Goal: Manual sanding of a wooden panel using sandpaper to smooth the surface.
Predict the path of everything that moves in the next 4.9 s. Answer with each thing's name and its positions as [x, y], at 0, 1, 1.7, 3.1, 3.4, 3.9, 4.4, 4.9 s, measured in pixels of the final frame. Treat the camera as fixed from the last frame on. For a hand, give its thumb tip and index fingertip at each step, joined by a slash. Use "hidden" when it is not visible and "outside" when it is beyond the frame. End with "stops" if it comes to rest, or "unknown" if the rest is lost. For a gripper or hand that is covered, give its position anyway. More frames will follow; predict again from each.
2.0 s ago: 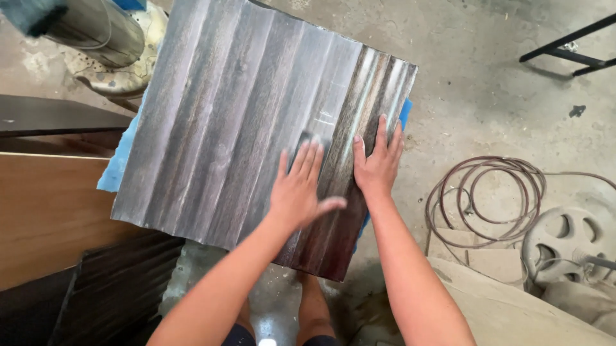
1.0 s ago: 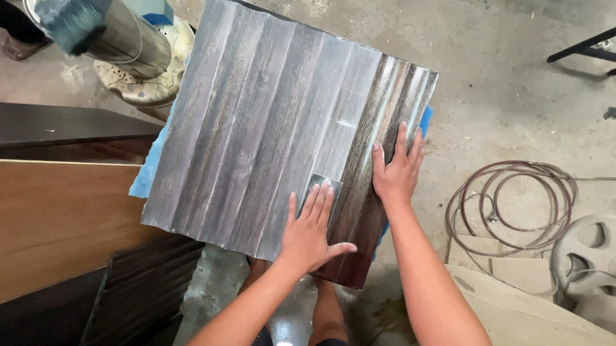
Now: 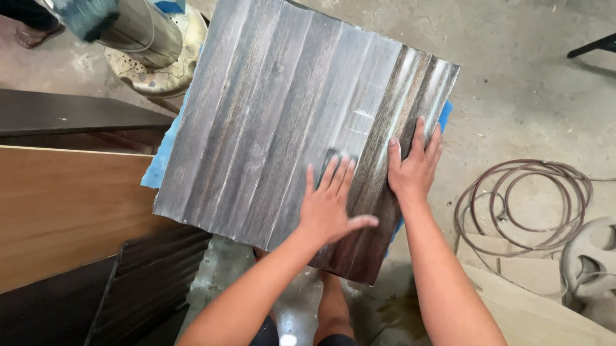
small gray sandpaper piece: [340, 161] [363, 108] [347, 147] [351, 133] [321, 236] [347, 219] [343, 150] [354, 113]
left hand: [379, 226]/[351, 164] [397, 175]/[373, 112] [380, 217]/[358, 153] [389, 193]/[360, 136] [327, 273]/[334, 242] [324, 212]/[339, 201] [358, 26]/outside [357, 26]/outside
right hand: [391, 141]/[421, 119] [393, 143]/[422, 121] [391, 142]/[420, 121] [392, 141]/[421, 120] [394, 141]/[422, 120] [352, 232]/[351, 212] [333, 185]/[339, 144] [307, 135]/[354, 102]

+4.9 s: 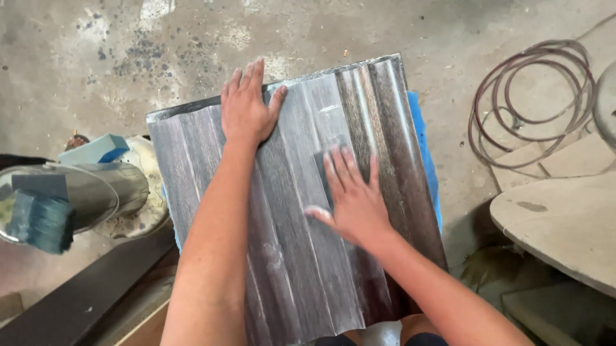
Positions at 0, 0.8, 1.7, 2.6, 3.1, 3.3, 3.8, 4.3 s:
small gray sandpaper piece: [333, 163] [340, 170] [343, 191] [333, 137] [336, 143] [342, 169] [341, 177] [338, 157]
left hand: [285, 86]/[260, 59] [295, 179]/[276, 152] [295, 180]/[275, 152] [291, 184]/[274, 152] [294, 183]/[273, 153] stops
right hand: [304, 210]/[326, 155] [310, 217]/[330, 168] [311, 242]/[336, 189] [281, 179]/[313, 138] [287, 187]/[317, 146] [301, 222]/[326, 177] [326, 214]/[326, 181] [317, 190]/[318, 158]

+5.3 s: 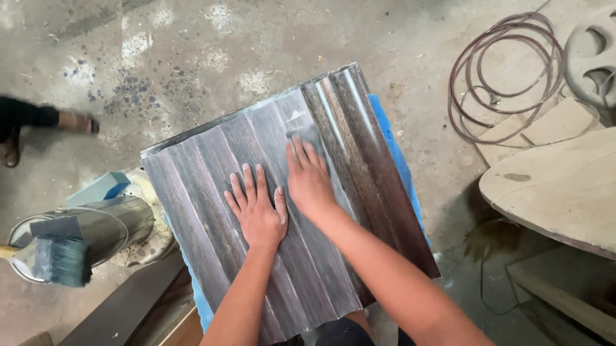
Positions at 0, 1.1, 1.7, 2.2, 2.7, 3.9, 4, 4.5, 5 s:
small gray sandpaper piece: [304, 142] [292, 113] [291, 114] [333, 212] [346, 242] [340, 224] [329, 199] [332, 204] [332, 205]
right hand: [294, 171]/[288, 145] [282, 144]/[278, 117] [283, 146]/[278, 116] [313, 254]/[321, 217] [330, 289]/[339, 243] [318, 266]/[334, 222] [306, 242]/[323, 198] [309, 251]/[326, 205] [307, 248]/[324, 204]

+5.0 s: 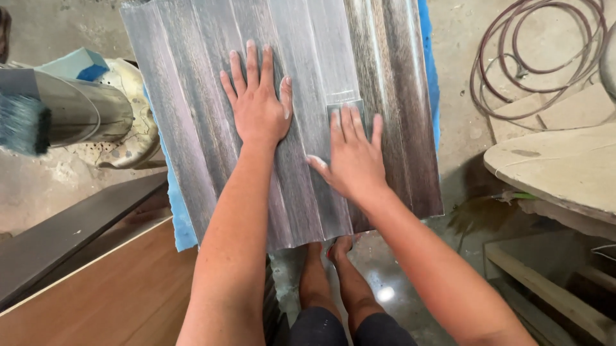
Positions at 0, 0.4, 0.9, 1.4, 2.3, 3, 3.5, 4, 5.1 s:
small gray sandpaper piece: [345, 114] [355, 199] [361, 203] [364, 206] [363, 205] [349, 134] [362, 170] [374, 241] [365, 223]
left hand: [288, 76]/[268, 46] [288, 76]/[268, 46] [289, 73]/[268, 43] [290, 76]/[269, 46] [289, 75]/[269, 45] [289, 76]/[269, 47] [290, 77]/[269, 47] [289, 76]/[270, 46] [384, 238]/[371, 217]
right hand: [307, 159]/[336, 113] [321, 245]/[347, 200] [329, 250]/[354, 202] [330, 249]/[356, 203] [328, 250]/[355, 202] [316, 176]/[339, 133] [325, 217]/[351, 170] [376, 271]/[367, 250] [373, 94]/[374, 54]

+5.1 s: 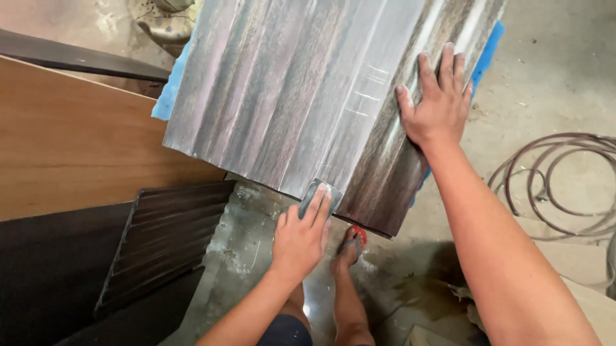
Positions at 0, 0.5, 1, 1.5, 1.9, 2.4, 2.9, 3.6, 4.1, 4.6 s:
small gray sandpaper piece: [320, 197] [324, 186] [331, 180] [327, 192] [332, 191] [336, 164] [340, 151] [343, 162] [333, 185] [327, 203]
left hand: [327, 222]/[328, 195] [331, 212]/[345, 184] [369, 218]/[349, 176] [358, 246]/[336, 189] [362, 244]/[338, 187] [371, 223]/[345, 161] [370, 217]/[346, 150] [377, 225]/[348, 159] [363, 252]/[339, 183] [354, 264]/[331, 198]

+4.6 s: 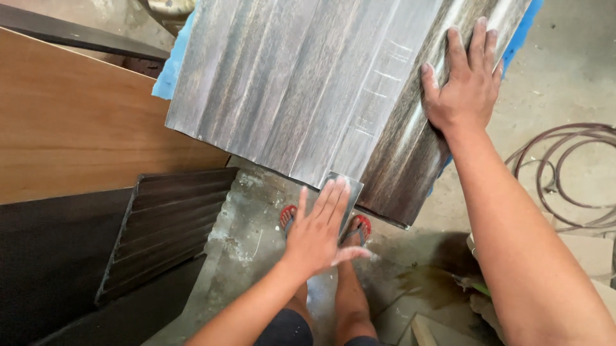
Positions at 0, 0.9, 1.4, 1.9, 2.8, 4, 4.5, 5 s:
small gray sandpaper piece: [342, 191] [351, 167] [338, 189] [338, 197] [339, 196] [335, 198] [341, 190] [339, 190]
left hand: [370, 256]/[347, 186] [371, 231]/[356, 165] [363, 249]/[345, 187] [343, 228]/[346, 197] [340, 229]/[347, 194] [342, 231]/[346, 198] [345, 226]/[353, 190] [347, 220]/[348, 189]

